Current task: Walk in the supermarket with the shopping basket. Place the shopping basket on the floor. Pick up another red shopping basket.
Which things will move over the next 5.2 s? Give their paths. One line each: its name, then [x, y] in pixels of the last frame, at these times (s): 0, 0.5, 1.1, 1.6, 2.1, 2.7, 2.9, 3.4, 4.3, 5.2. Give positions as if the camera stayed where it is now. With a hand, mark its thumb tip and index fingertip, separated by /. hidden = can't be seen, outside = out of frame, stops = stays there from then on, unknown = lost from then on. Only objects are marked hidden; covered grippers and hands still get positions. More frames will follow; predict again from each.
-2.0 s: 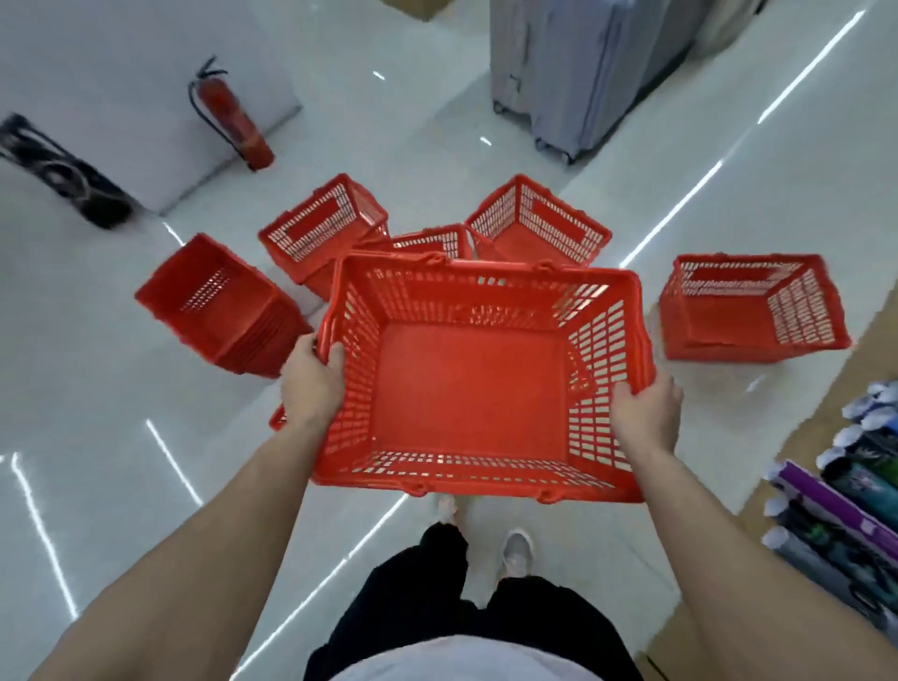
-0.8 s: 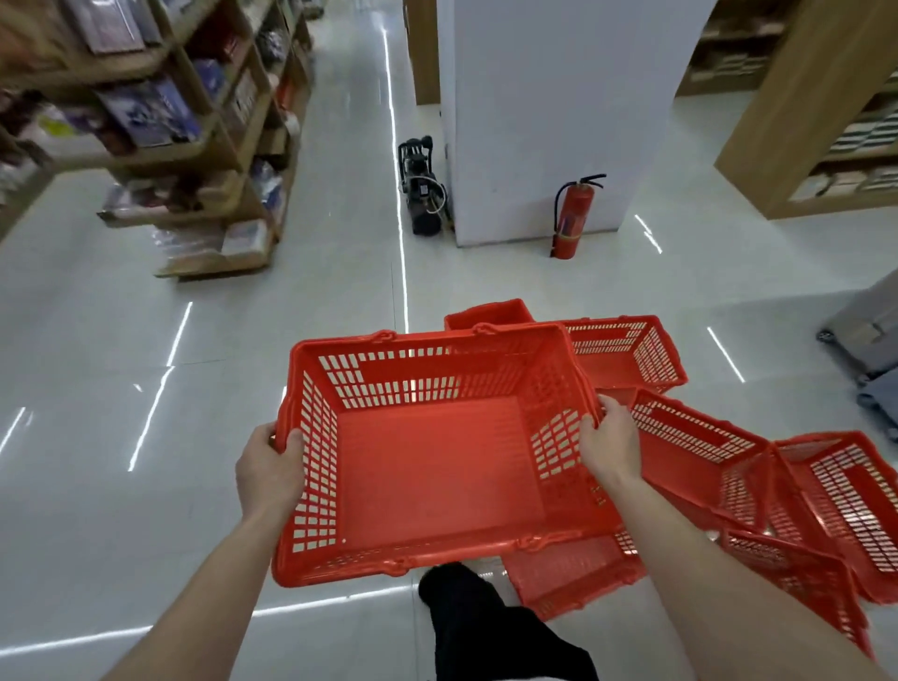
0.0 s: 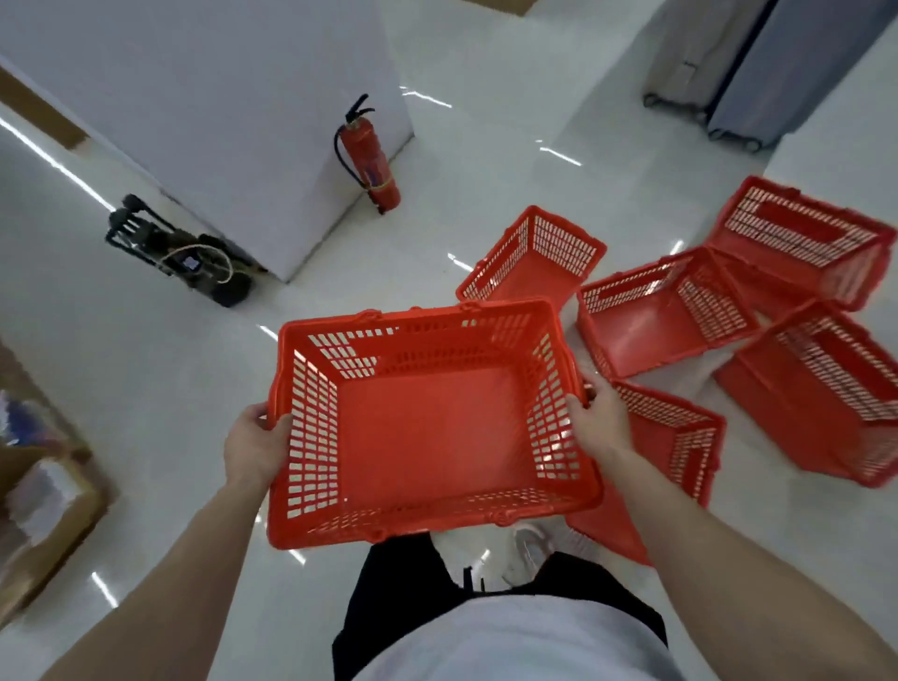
red shopping basket: [432, 424] [445, 363] [441, 391] [461, 369] [461, 369] [461, 369] [461, 369] [461, 369] [461, 369] hidden
red shopping basket: [657, 463] [657, 463] [657, 463] [657, 463] [657, 463] [657, 463] [640, 473] [622, 513] [640, 459] [453, 382]
left hand: [292, 408]/[272, 406] [358, 307]/[347, 302] [369, 344]/[360, 337] [411, 385]/[402, 366] [529, 465]/[525, 438] [599, 471]/[602, 446] [600, 458]/[605, 437] [616, 448]/[621, 428] [575, 367]/[580, 343] [365, 323]/[360, 309]
right hand: [569, 401]/[564, 373] [524, 391]/[539, 377] [506, 424]/[519, 416] [501, 441]/[521, 439] [615, 603]/[630, 607] [625, 552]/[637, 569] [615, 536]/[634, 560] [664, 607]/[679, 620] [765, 586]/[779, 581] [514, 418]/[527, 410]

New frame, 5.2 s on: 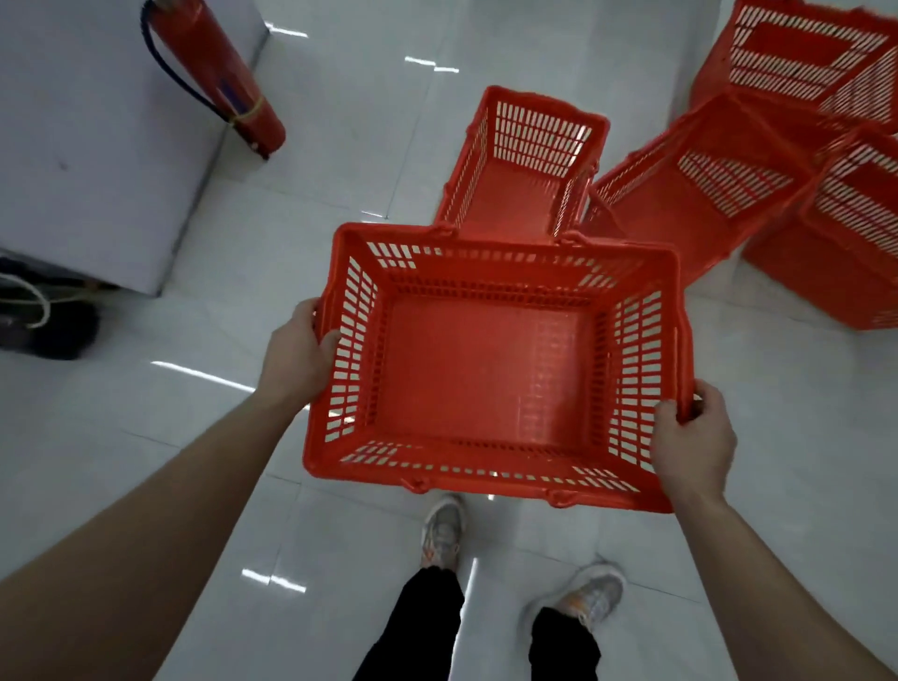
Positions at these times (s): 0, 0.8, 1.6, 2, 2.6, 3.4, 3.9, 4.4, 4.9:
left hand: [343, 323]/[323, 299] [527, 399]/[504, 351] unknown
right hand: [672, 401]/[681, 381] [786, 490]/[800, 457] unknown

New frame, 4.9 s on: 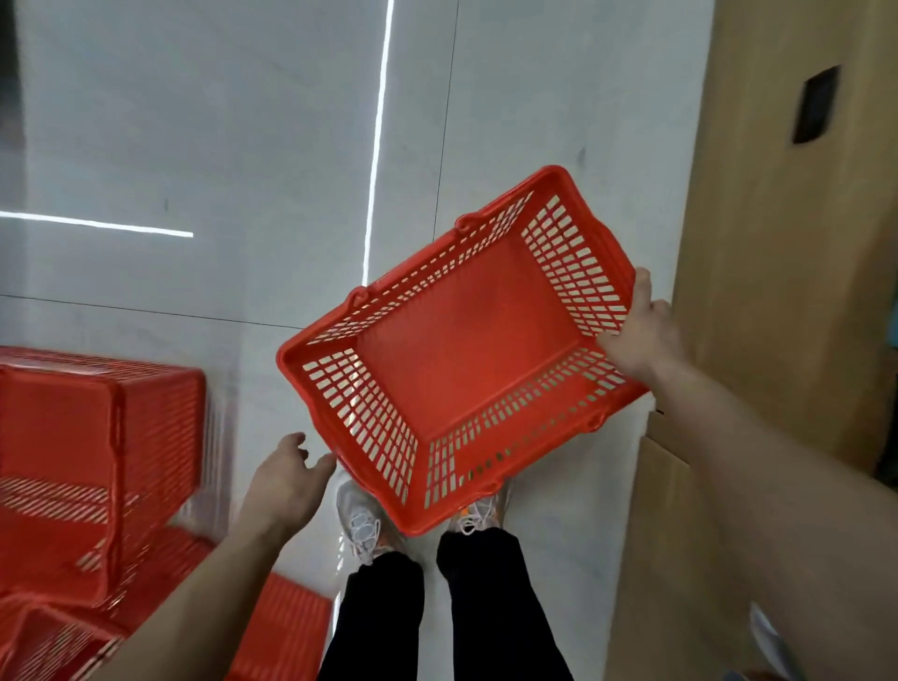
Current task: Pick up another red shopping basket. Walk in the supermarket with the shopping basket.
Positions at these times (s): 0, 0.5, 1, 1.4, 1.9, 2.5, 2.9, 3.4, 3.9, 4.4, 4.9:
red shopping basket: [466, 351] [434, 332] [342, 393] hidden hidden hidden hidden hidden hidden hidden outside
left hand: [334, 449]/[300, 434] [293, 393]/[247, 346] [57, 480]/outside unknown
right hand: [598, 334]/[642, 271] [579, 333]/[606, 289] [574, 321]/[581, 287] unknown

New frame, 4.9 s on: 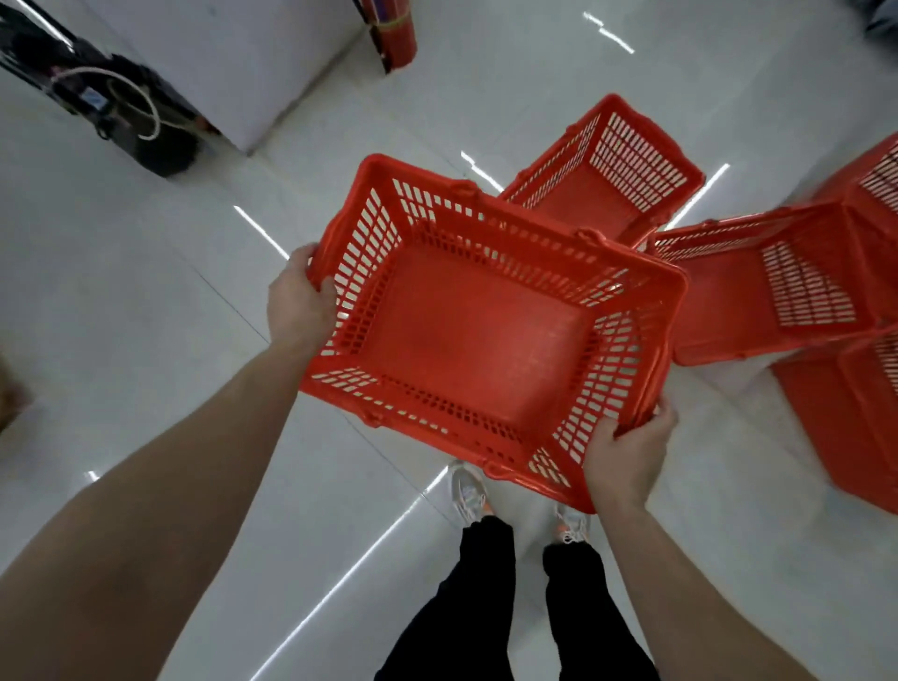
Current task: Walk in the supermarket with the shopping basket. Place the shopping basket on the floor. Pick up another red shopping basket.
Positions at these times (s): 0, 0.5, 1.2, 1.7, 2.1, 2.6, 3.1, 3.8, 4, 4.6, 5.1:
red shopping basket: [484, 334] [475, 351] [495, 333] stops
red shopping basket: [849, 414] [849, 414] [849, 414] [849, 414] [849, 414] [849, 414] [849, 414] outside outside outside outside
left hand: [327, 274]/[314, 245] [345, 282]/[336, 252] [531, 387]/[499, 328] outside outside outside outside outside outside outside outside
right hand: [616, 418]/[657, 395] [563, 464]/[598, 442] [691, 424]/[719, 413] outside outside outside outside outside outside outside outside

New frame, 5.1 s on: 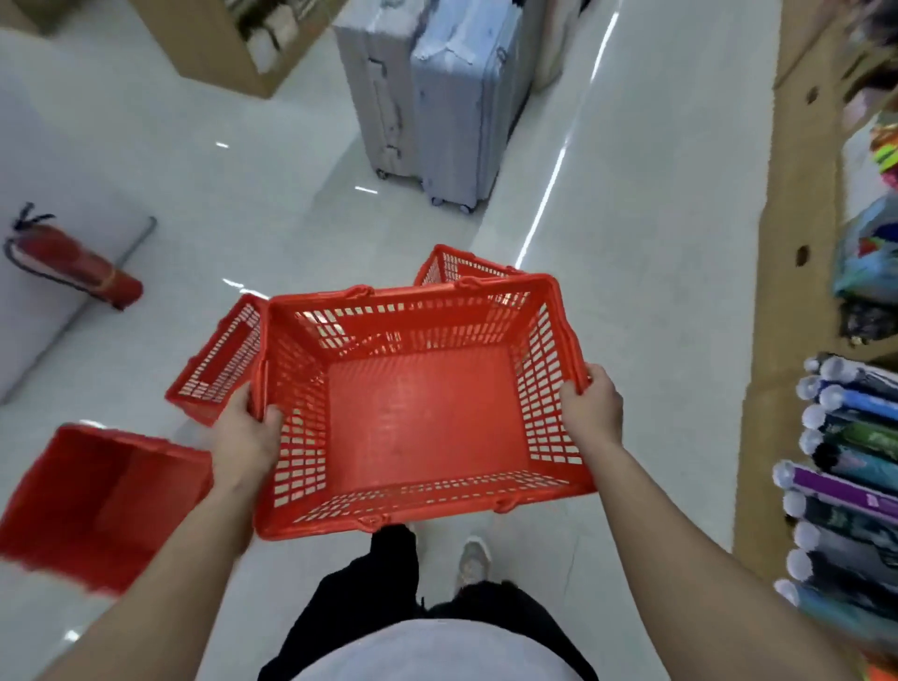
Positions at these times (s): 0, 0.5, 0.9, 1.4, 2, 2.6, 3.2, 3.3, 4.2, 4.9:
red shopping basket: [421, 407] [157, 561] outside outside outside [36, 530] [262, 459] stops
left hand: [274, 408]/[265, 388] outside outside outside outside outside outside/[1, 510] outside/[26, 515] [290, 394]/[298, 356] [412, 250]/[397, 237]
right hand: [569, 385]/[567, 372] [271, 418]/[273, 405] [59, 523]/[69, 493] [3, 498]/[19, 482] [59, 524]/[86, 504] [74, 568]/[113, 557] [63, 634]/[120, 603] [94, 667]/[153, 633] [433, 517]/[477, 499] [552, 288]/[568, 286]

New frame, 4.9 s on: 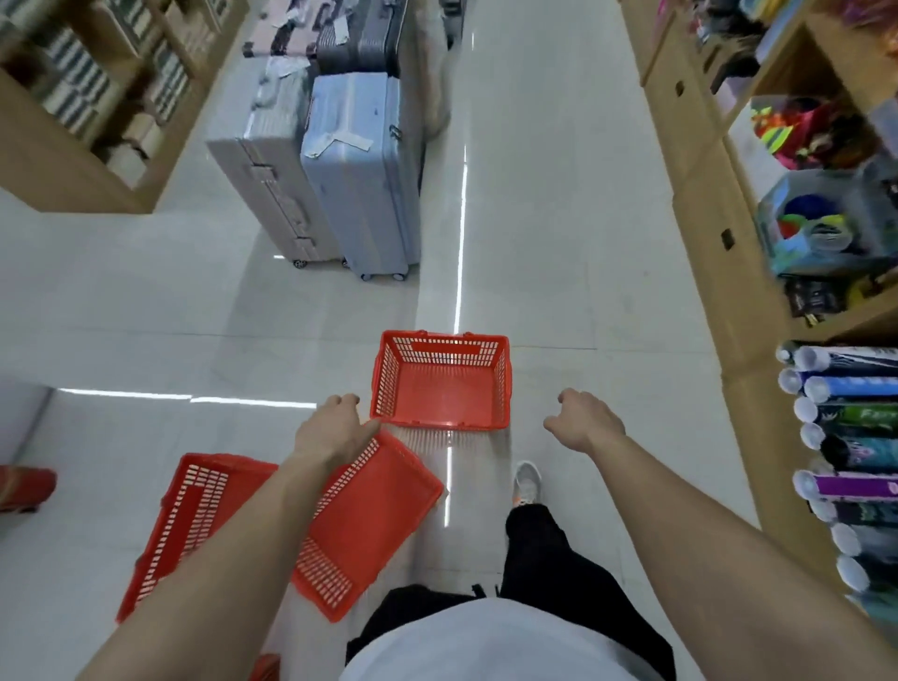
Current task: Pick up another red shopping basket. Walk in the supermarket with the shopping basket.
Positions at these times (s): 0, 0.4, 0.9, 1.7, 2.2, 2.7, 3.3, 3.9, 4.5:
red shopping basket: [442, 379] [442, 379] [447, 383] [459, 350] [385, 375] outside outside outside outside
left hand: [379, 420]/[354, 399] [407, 358]/[380, 355] [398, 380]/[371, 366] [370, 344]/[367, 330] [278, 493]/[237, 477] outside outside outside outside
right hand: [550, 420]/[562, 403] [538, 366]/[550, 361] [507, 383]/[518, 378] [535, 317]/[541, 317] [472, 270]/[470, 267] [241, 585]/[227, 581] outside outside outside

